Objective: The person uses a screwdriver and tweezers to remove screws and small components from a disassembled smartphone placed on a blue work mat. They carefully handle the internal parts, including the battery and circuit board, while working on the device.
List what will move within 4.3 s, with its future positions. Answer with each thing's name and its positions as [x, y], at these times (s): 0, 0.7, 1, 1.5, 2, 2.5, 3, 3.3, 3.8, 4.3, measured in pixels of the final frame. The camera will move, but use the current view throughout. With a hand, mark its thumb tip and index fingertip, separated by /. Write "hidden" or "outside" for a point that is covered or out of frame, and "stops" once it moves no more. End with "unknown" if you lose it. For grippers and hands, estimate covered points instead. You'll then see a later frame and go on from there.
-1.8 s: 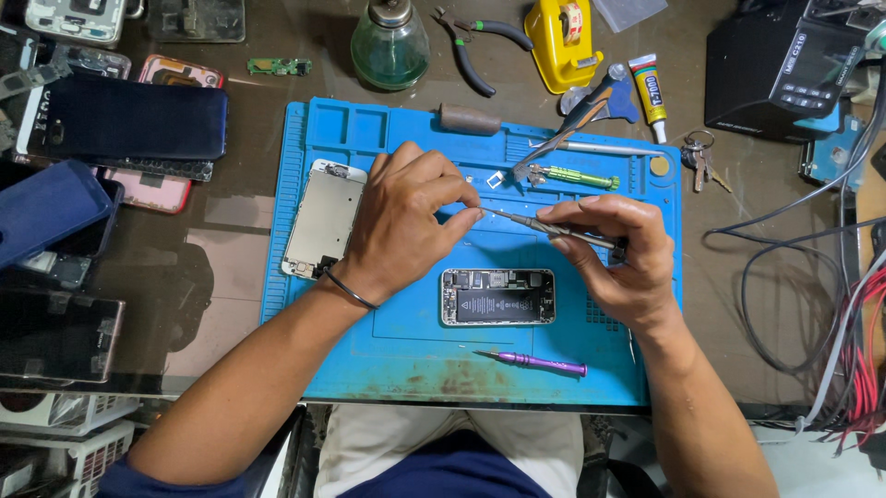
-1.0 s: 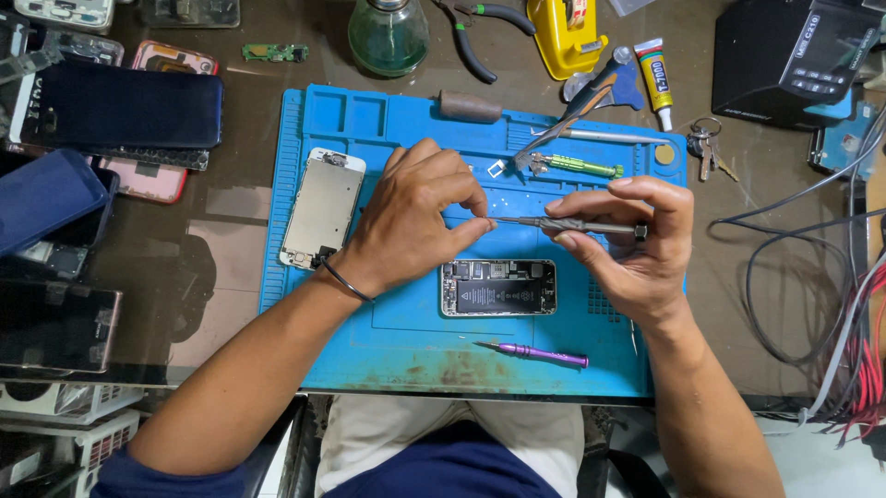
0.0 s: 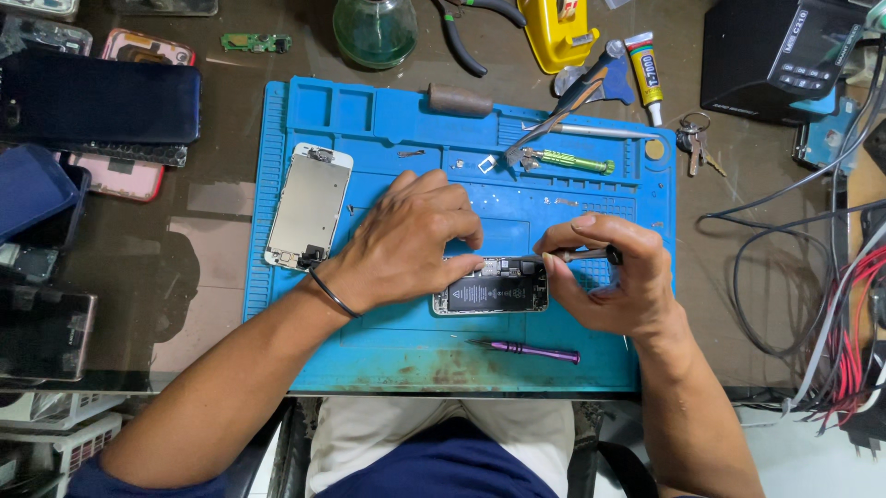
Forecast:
silver precision screwdriver: [572, 255] [542, 264] hidden hidden hidden hidden hidden [572, 248] [592, 288] [578, 289]
left hand: [476, 267]/[471, 256] [479, 270]/[471, 259] [481, 275]/[470, 259] [479, 273]/[467, 258] [479, 272]/[467, 258] [479, 272]/[468, 257] [479, 274]/[469, 257] [481, 273]/[468, 257] [463, 194]/[445, 195] [462, 191]/[445, 194]
right hand: [543, 262]/[575, 231] [539, 277]/[530, 255] [519, 278]/[563, 267] [519, 281]/[562, 267] [521, 271]/[564, 256] [530, 268]/[576, 271] [550, 264]/[556, 273] [592, 279]/[579, 264] [608, 321]/[591, 296] outside

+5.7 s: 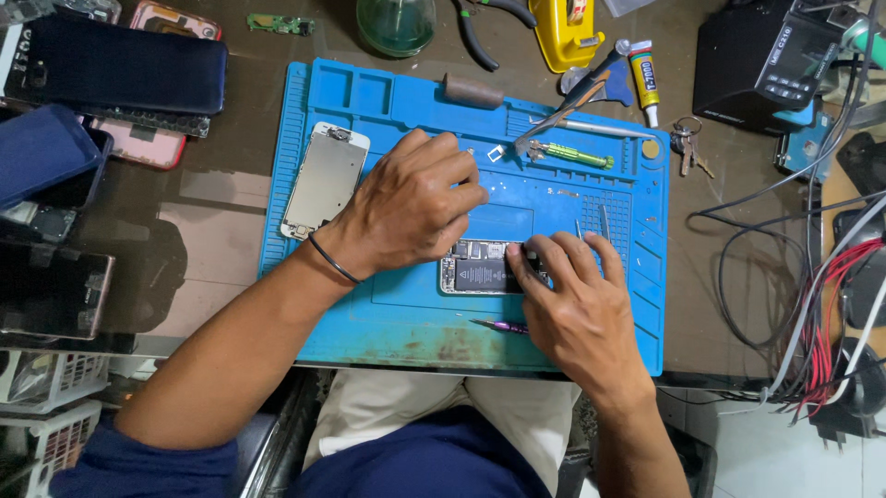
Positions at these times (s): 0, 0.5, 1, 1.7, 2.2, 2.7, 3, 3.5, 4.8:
left hand: [463, 206]/[460, 216] [463, 203]/[463, 212] [465, 204]/[463, 213] [463, 196]/[461, 205] [461, 194]/[460, 205] [459, 202]/[456, 204] [461, 193]/[458, 202] [463, 197]/[461, 206] [465, 195]/[471, 199]
right hand: [542, 286]/[513, 264] [490, 285]/[464, 268] [482, 281]/[465, 270] [488, 278]/[468, 267] [485, 283]/[466, 268] [497, 300]/[465, 258] [491, 289]/[473, 269] [499, 290]/[471, 271] [501, 294]/[481, 264]

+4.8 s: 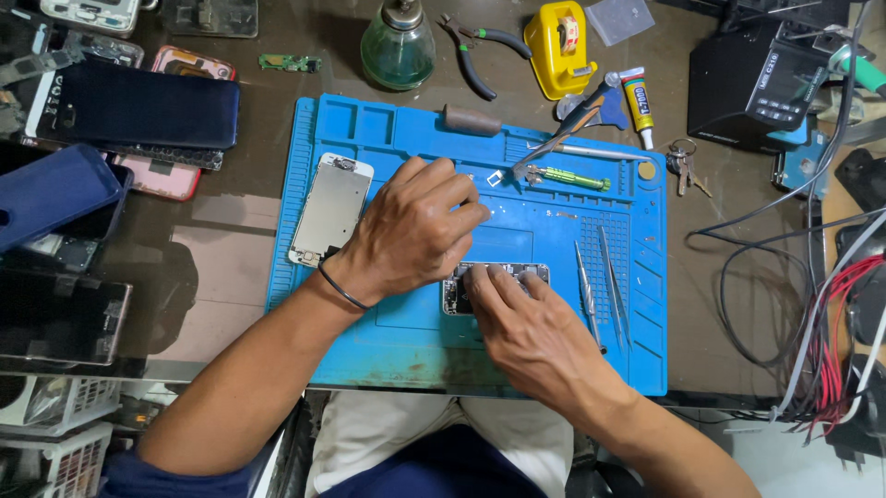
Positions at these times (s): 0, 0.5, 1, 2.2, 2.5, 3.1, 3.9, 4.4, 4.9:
opened smartphone body with battery: [496, 289] [498, 291] [503, 292] [507, 283] [509, 284] [509, 285] [512, 292] stops
left hand: [463, 223]/[469, 226] [474, 270]/[480, 256] [476, 328]/[476, 271] [486, 296]/[480, 271] [492, 297]/[485, 271] [486, 294]/[483, 273] [484, 294]/[485, 276] stops
right hand: [501, 317]/[480, 288] [526, 310]/[496, 292] [515, 330]/[521, 268] [536, 313]/[543, 288] [536, 313]/[545, 292] [535, 316]/[541, 299] [533, 320]/[538, 310] [536, 316]/[540, 308] [534, 330]/[535, 322]

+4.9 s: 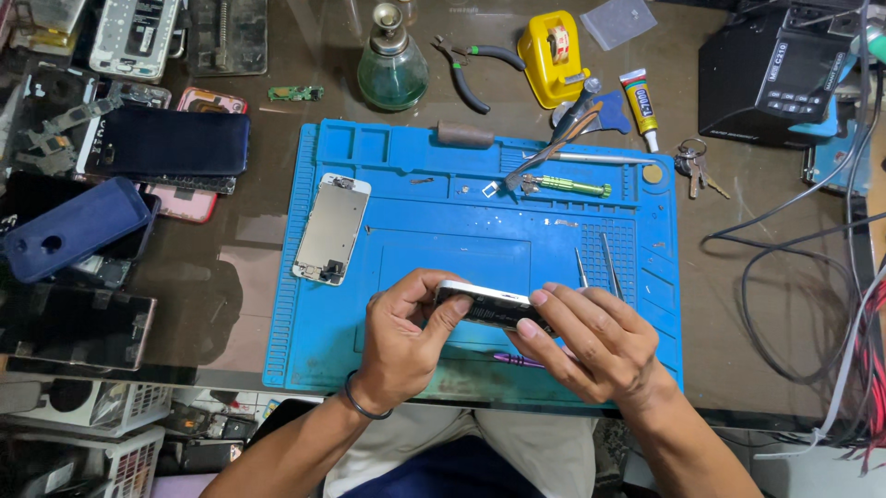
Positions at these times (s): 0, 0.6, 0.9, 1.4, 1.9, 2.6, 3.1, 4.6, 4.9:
left hand: [469, 304]/[470, 291] [471, 303]/[476, 285] [475, 310]/[478, 275] [476, 317]/[476, 294] [476, 319]/[479, 297] [473, 321]/[477, 304] [477, 317]/[477, 291] [470, 315]/[474, 299] [469, 307]/[472, 292]
right hand: [518, 340]/[513, 332] [521, 330]/[523, 324] [521, 332]/[528, 322] [519, 334]/[534, 328] [518, 330]/[535, 330] [516, 335]/[533, 335] [517, 344]/[539, 339] [516, 346]/[531, 339] [515, 356]/[525, 334]

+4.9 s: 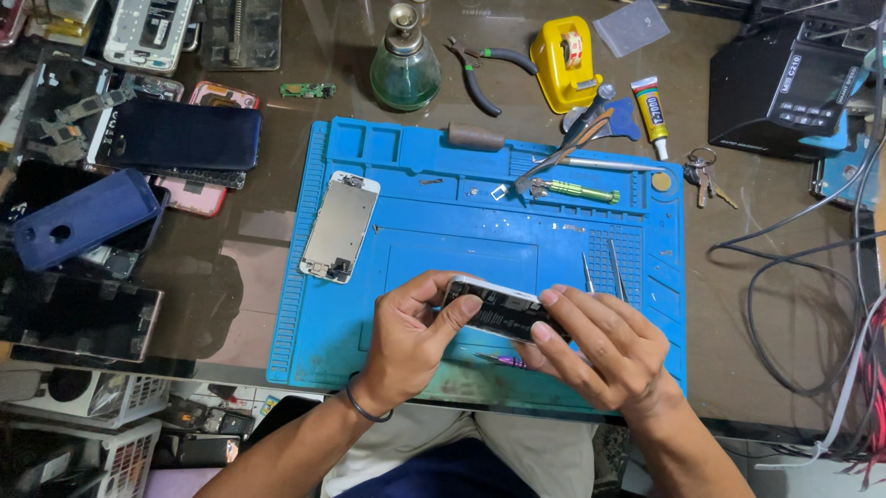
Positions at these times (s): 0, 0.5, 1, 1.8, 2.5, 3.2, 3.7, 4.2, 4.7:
opened smartphone body with battery: [504, 310] [520, 295] [522, 293] [521, 295] [517, 297] [516, 296] [518, 296] [517, 298] [530, 304]
left hand: [477, 309]/[480, 294] [502, 321]/[498, 262] [523, 353]/[510, 265] [526, 357]/[509, 269] [524, 360]/[503, 273] [525, 363]/[502, 271] [524, 364]/[502, 270] [525, 369]/[503, 275] [522, 356]/[516, 275]
right hand: [522, 360]/[535, 338] [505, 331]/[511, 299] [517, 329]/[516, 295] [520, 331]/[514, 299] [520, 334]/[508, 304] [522, 333]/[511, 299] [518, 333]/[513, 303] [518, 336]/[510, 308] [524, 332]/[535, 290]

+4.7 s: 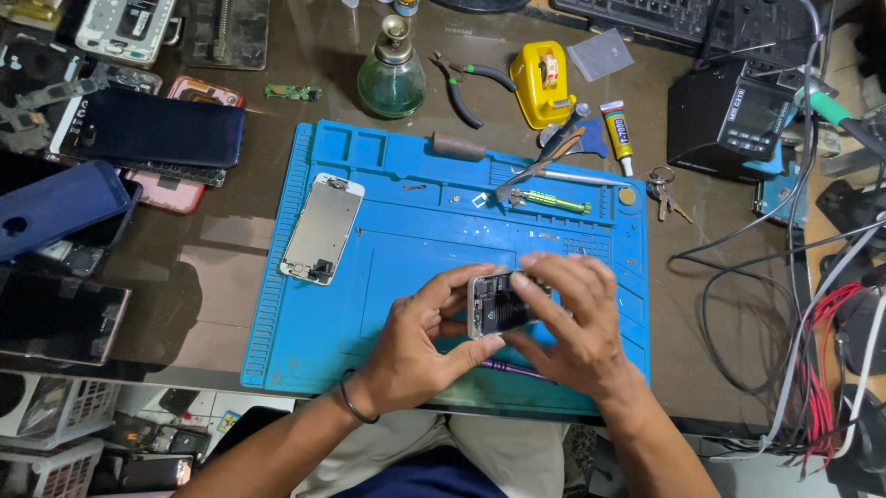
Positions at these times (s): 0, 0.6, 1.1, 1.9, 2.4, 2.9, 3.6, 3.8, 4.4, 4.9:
opened smartphone body with battery: [511, 303] [501, 306] [496, 317] [508, 340] [526, 370] stops
left hand: [503, 352]/[498, 274] [483, 313]/[481, 296] [477, 316]/[469, 314] [481, 339]/[491, 274] [496, 361]/[511, 302] [502, 367]/[518, 298] [503, 381]/[520, 302] [501, 385]/[521, 301] [504, 384]/[521, 301] [505, 378]/[517, 300]
right hand: [504, 332]/[515, 289] [511, 334]/[518, 290] [502, 348]/[511, 302] [503, 375]/[528, 299] [511, 343]/[507, 313] [518, 331]/[505, 315] [534, 336]/[515, 323] [535, 336]/[518, 322] [527, 338]/[513, 322] [525, 335]/[520, 308]

